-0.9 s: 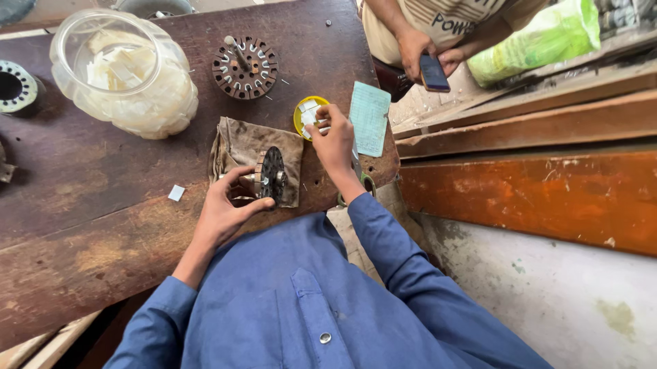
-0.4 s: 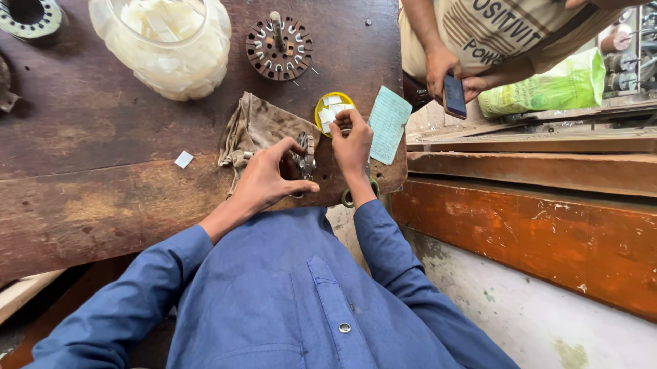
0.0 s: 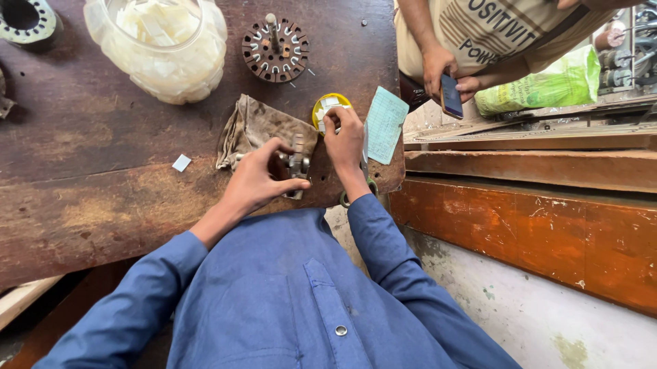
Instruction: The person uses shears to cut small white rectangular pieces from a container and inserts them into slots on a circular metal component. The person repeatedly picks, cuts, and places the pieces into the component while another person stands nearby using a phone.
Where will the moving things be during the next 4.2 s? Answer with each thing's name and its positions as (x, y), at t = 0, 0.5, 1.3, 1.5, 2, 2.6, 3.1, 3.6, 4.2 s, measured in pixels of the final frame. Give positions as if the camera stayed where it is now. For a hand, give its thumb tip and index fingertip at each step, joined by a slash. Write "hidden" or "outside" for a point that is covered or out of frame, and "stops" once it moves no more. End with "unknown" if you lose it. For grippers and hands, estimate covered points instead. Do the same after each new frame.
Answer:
black slotted metal stator with shaft: (297, 164) (295, 150) (295, 150) (295, 150) (289, 151) (288, 146) (288, 146) (288, 145) (295, 143)
small white insulation paper piece: hidden (344, 131) (293, 175) (295, 172) (292, 141) (288, 147) (291, 145) (286, 146) (284, 142)
left hand: (307, 186)/(290, 155) (216, 192)/(230, 162) (286, 175)/(290, 171) (286, 175)/(290, 168) (299, 186)/(289, 135) (289, 182)/(281, 117) (289, 182)/(284, 118) (289, 181)/(282, 117) (285, 168)/(274, 136)
right hand: (324, 117)/(328, 116) (341, 134)/(341, 138) (302, 183)/(297, 177) (297, 183)/(299, 175) (295, 145)/(298, 139) (293, 155)/(294, 149) (292, 158)/(295, 144) (292, 147)/(301, 149) (298, 147)/(302, 140)

